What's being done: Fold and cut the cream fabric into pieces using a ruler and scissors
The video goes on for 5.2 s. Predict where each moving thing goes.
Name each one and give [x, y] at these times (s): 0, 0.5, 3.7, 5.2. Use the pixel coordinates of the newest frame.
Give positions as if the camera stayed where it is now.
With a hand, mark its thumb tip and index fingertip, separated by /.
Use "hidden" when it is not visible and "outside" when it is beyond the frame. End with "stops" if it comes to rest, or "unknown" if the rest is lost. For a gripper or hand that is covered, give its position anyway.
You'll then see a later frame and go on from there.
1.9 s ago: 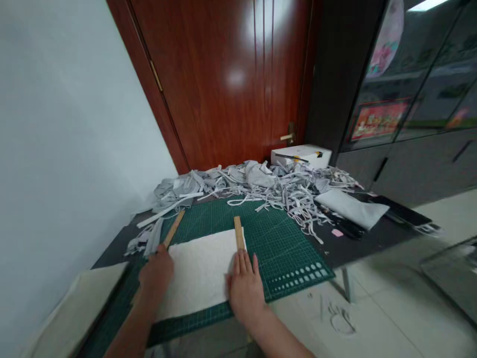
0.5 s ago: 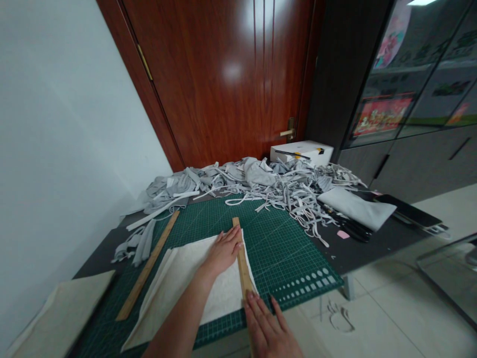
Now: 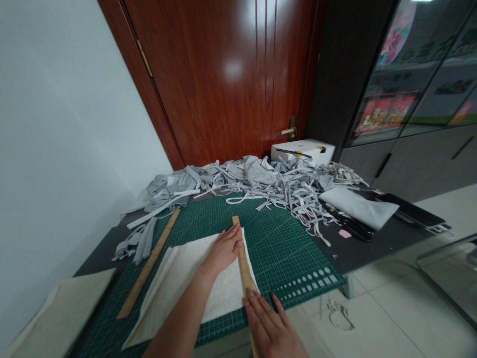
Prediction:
right hand: [255, 329]/[243, 304] [251, 344]/[245, 306] [257, 332]/[248, 330] [264, 357]/[253, 343]

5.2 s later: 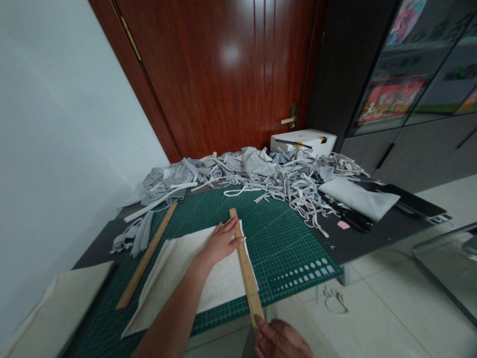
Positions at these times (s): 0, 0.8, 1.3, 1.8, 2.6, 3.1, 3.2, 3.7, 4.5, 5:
pink tailor's chalk: [344, 225] [344, 225] [344, 225] [344, 225] [339, 222] [251, 228] [242, 228] [240, 228] [242, 224] [241, 224]
left hand: [242, 238]/[242, 222] [242, 239]/[242, 222] [241, 238]/[239, 226] [244, 254]/[238, 223] [244, 259]/[238, 224] unknown

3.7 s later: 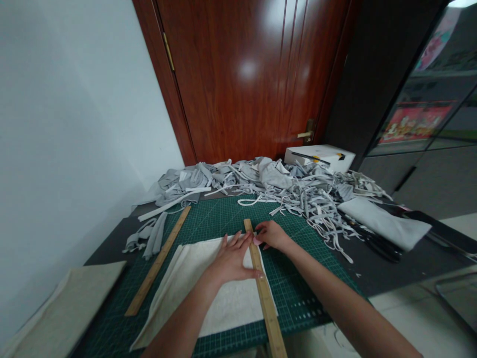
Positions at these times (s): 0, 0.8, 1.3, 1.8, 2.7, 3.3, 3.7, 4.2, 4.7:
pink tailor's chalk: [257, 240] [259, 236] [258, 235] [257, 234] [257, 235] [257, 236] [259, 241] [261, 246] [266, 261]
right hand: [255, 241]/[253, 231] [257, 235]/[259, 237] [258, 234]/[256, 232] [258, 232]/[254, 235] [258, 233]/[256, 233] [258, 234]/[257, 235] [261, 242]/[258, 242] [262, 246]/[260, 246] [267, 260]/[264, 261]

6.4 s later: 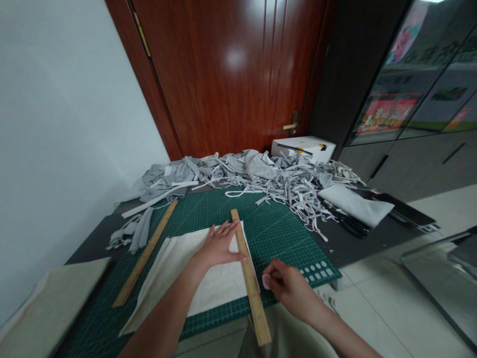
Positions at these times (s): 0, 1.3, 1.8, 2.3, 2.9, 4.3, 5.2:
wooden ruler: hidden hidden [246, 264] [247, 266] [245, 264] [246, 266] [214, 276]
pink tailor's chalk: [267, 281] hidden [289, 250] stops
right hand: [266, 278]/[267, 284] [275, 246]/[269, 234] [233, 262]/[234, 237] [231, 264]/[238, 236] [232, 249]/[227, 230] [251, 253]/[242, 234] [255, 253]/[243, 235]

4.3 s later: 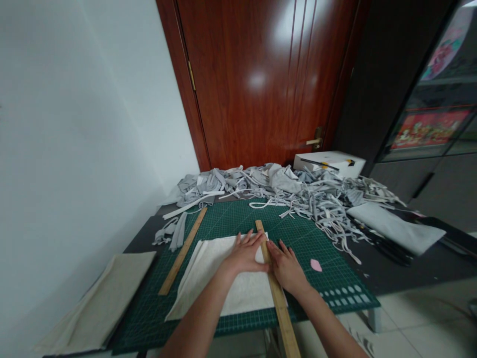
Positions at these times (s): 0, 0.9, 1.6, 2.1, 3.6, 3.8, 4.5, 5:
wooden ruler: [272, 275] [242, 280] [210, 284] [208, 285] [196, 288] stops
left hand: [270, 272]/[267, 236] [242, 276]/[242, 239] [210, 283]/[215, 244] [218, 280]/[224, 261] [200, 271]/[188, 274] [198, 270]/[188, 271] [187, 273]/[182, 273] [204, 250]/[202, 246]

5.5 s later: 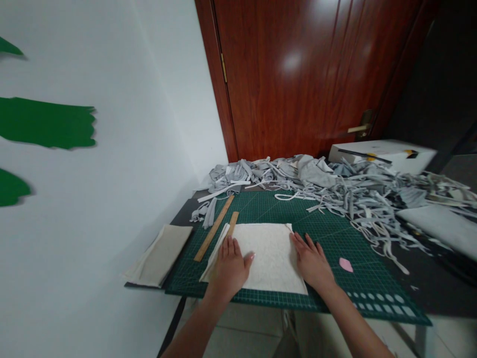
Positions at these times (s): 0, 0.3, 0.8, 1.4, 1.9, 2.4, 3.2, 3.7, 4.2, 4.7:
wooden ruler: [223, 257] [220, 259] stops
left hand: [250, 255]/[235, 241] [249, 254]/[234, 244] [249, 254]/[230, 244] [250, 255]/[232, 245] [253, 257]/[233, 249] [253, 258]/[233, 249] [250, 258]/[233, 246] [221, 247]/[223, 241] unknown
right hand: [304, 254]/[293, 235] [304, 254]/[293, 236] [304, 254]/[294, 236] [288, 239]/[281, 227] [209, 248]/[214, 250] [211, 248]/[217, 252] [230, 234]/[225, 229] [226, 240]/[229, 235] [225, 239]/[230, 232] [225, 240]/[230, 236]

